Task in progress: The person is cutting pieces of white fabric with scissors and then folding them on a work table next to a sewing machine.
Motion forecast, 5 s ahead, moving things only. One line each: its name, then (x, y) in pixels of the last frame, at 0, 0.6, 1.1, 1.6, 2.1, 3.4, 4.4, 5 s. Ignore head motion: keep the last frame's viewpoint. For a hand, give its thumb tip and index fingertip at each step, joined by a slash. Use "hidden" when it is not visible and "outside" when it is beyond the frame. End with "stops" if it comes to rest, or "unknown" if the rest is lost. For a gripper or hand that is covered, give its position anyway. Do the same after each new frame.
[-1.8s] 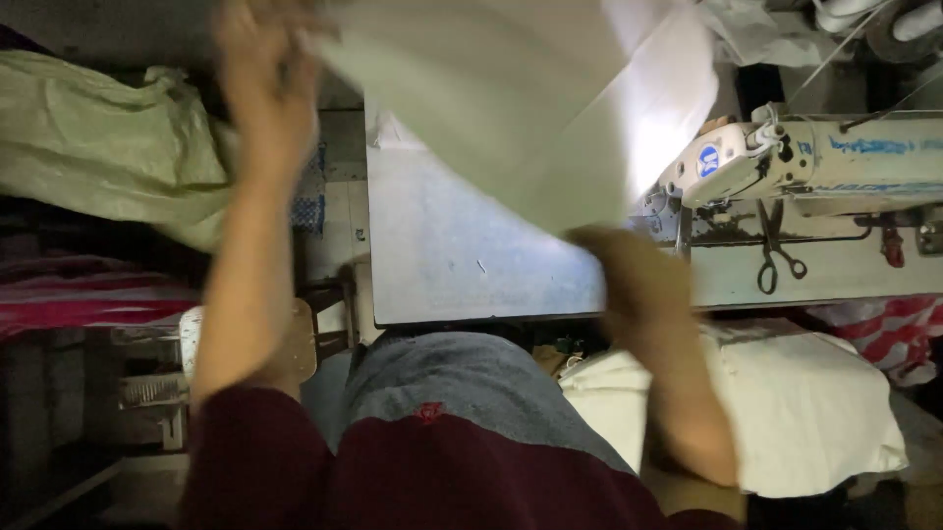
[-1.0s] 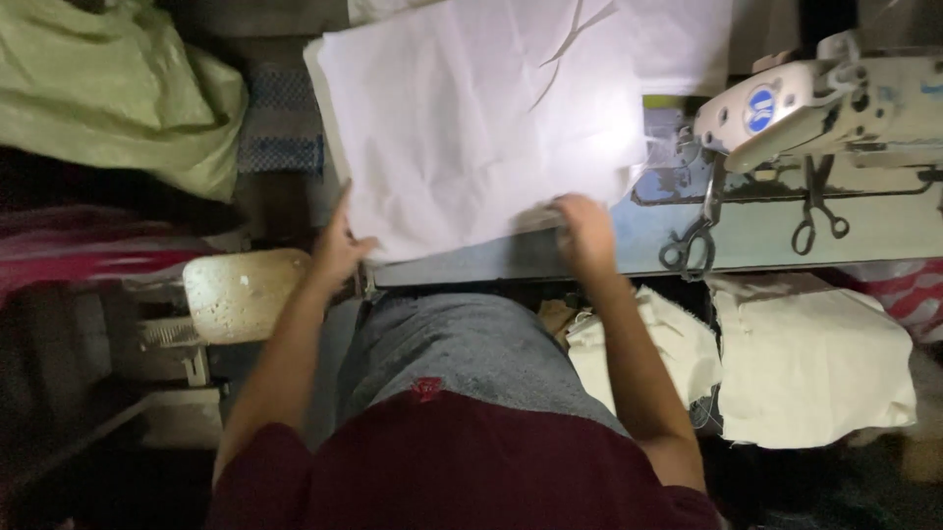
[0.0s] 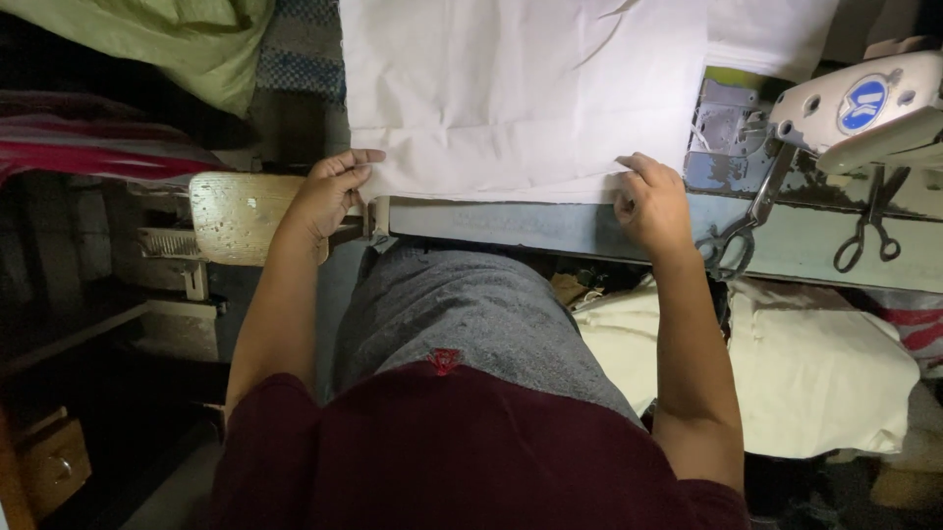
white fabric piece: (519, 85) (522, 79) (520, 56) (523, 34) (529, 25) (530, 20) outside (550, 101)
left hand: (370, 167)/(379, 155) (371, 165)/(379, 155) (359, 123)/(367, 81) (379, 74)/(373, 52) (369, 25)/(371, 38) outside/(368, 7) unknown
right hand: (624, 190)/(620, 183) (637, 156)/(640, 164) (621, 198)/(618, 183) (637, 160)/(643, 160) (653, 149)/(634, 145) (612, 175)/(627, 173) outside (657, 235)/(646, 228)

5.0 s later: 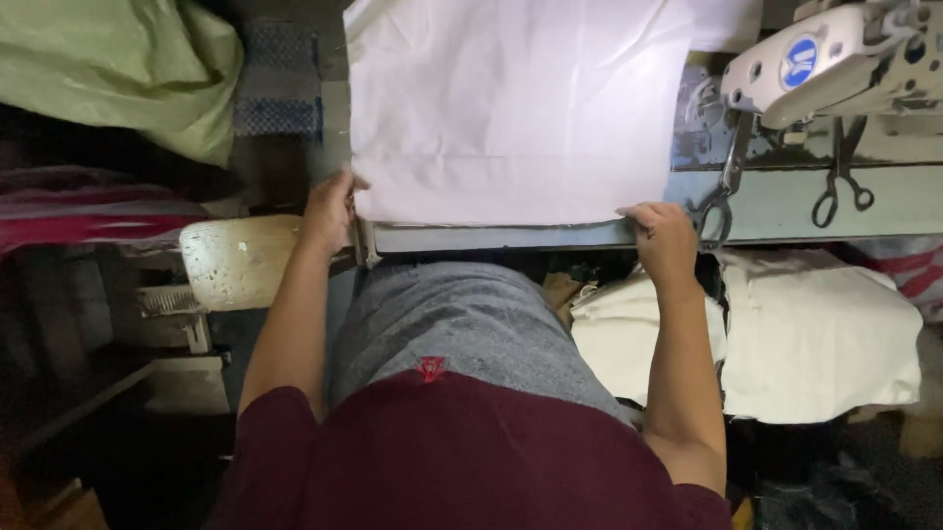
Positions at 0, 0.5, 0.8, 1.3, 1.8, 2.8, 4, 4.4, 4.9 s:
white fabric piece: (513, 106) (512, 111) (508, 106) (507, 104) (507, 104) (566, 90) (585, 105) (581, 98) (572, 107)
left hand: (351, 170)/(364, 179) (374, 200)/(367, 170) (376, 199)/(366, 170) (378, 193)/(370, 156) (368, 27)/(330, 10) (544, 143)/(541, 103) outside (503, 49)/(507, 26) (503, 82)/(471, 60)
right hand: (636, 219)/(624, 214) (653, 223)/(634, 217) (590, 216)/(574, 187) (597, 173)/(638, 143) (597, 168)/(635, 138) (610, 160)/(573, 158) (619, 169)/(618, 194) (632, 182)/(633, 191) (604, 190)/(610, 194)

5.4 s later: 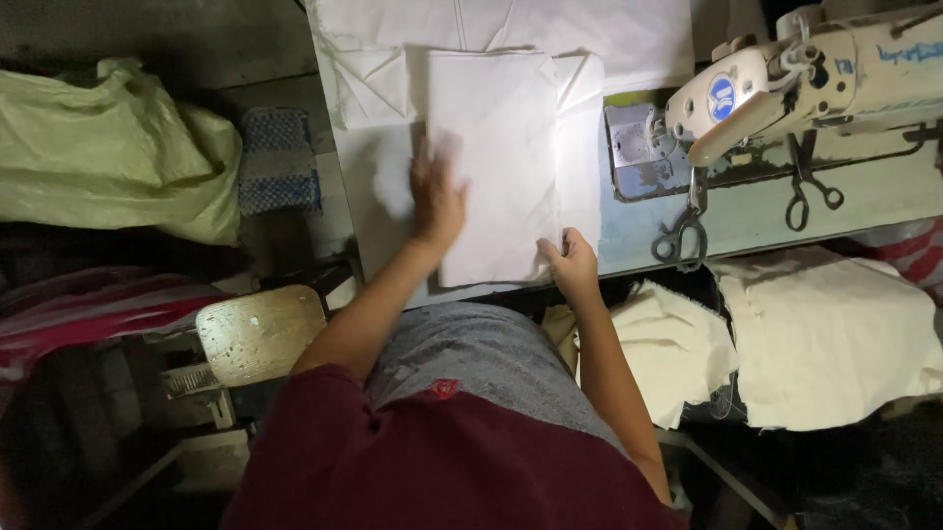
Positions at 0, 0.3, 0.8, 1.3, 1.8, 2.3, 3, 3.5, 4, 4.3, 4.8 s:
large tailor's shears: (694, 206) (694, 206) (694, 206) (694, 206) (694, 206) (694, 206) (694, 206) (694, 206) (696, 211) (675, 240) (577, 315)
left hand: (469, 183)/(452, 143) (521, 247)/(525, 210) (519, 242)/(525, 209) (504, 215)/(494, 191) (487, 198)/(478, 187) (483, 199)/(473, 184) (510, 224)/(504, 205) (521, 225)/(525, 199) (518, 285)/(531, 256) (524, 291)/(541, 274) (520, 282)/(537, 272)
right hand: (544, 243)/(552, 245) (545, 249)/(555, 249) (554, 256)/(552, 257) (525, 261)/(518, 241) (566, 236)/(597, 228) (555, 230)/(576, 211) (575, 249)/(591, 248) (567, 244)/(579, 236) (675, 244)/(697, 236) (648, 286)/(663, 276) (546, 369)/(570, 370)

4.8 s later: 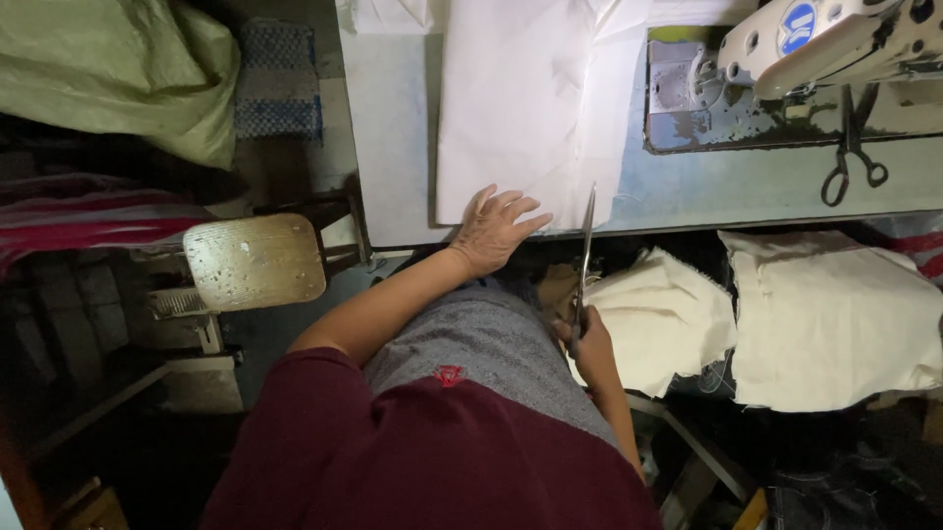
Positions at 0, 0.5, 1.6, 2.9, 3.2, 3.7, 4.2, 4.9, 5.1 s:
large tailor's shears: (584, 268) (570, 275) (593, 247) (573, 275) (570, 249) (567, 226) (568, 202) (571, 176) (571, 152)
left hand: (526, 228)/(547, 218) (540, 238)/(556, 223) (545, 212)/(546, 209) (565, 212)/(555, 219) (562, 221)/(549, 225) (554, 223)/(551, 221) (527, 193)/(513, 170) (537, 184)/(551, 163) (542, 187)/(554, 165)
right hand: (544, 320)/(568, 325) (532, 326)/(560, 321) (565, 294)/(567, 297) (549, 331)/(567, 335) (536, 297)/(555, 291) (537, 269)/(558, 278) (545, 248)/(565, 257) (539, 237)/(561, 246) (535, 218)/(559, 230)

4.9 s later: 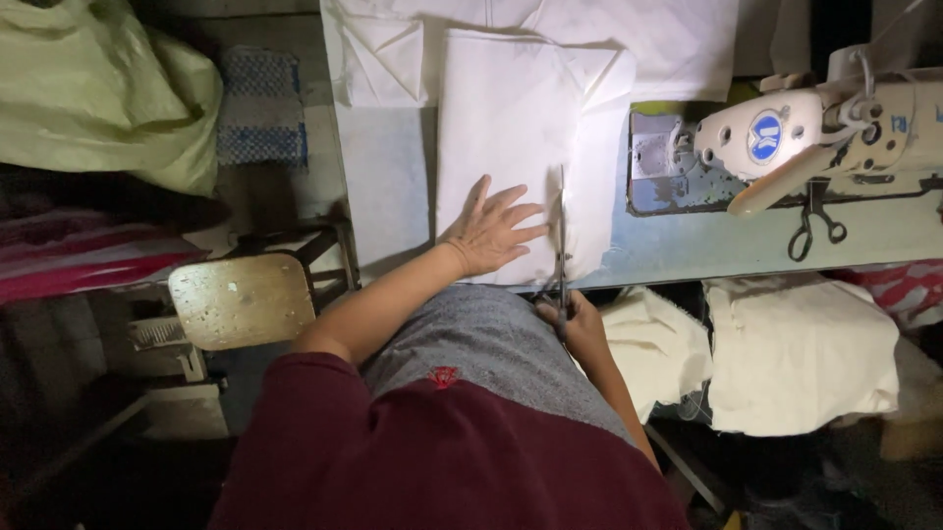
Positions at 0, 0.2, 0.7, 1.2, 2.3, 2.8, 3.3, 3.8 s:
large tailor's shears: (561, 258) (561, 237) (568, 210) (575, 185) (577, 164) (573, 177) (578, 219) (583, 197)
left hand: (527, 247)/(541, 228) (532, 252)/(543, 231) (531, 249)/(551, 226) (537, 247)/(546, 225) (523, 98)/(537, 87) (499, 164)/(508, 135) (518, 200)/(509, 211) (485, 180)/(487, 195)
right hand: (530, 304)/(550, 309) (526, 286)/(549, 294) (531, 258)/(554, 270) (538, 233)/(563, 248) (536, 216)/(563, 230) (549, 226)/(558, 237) (555, 262)/(562, 276) (556, 248)/(575, 257)

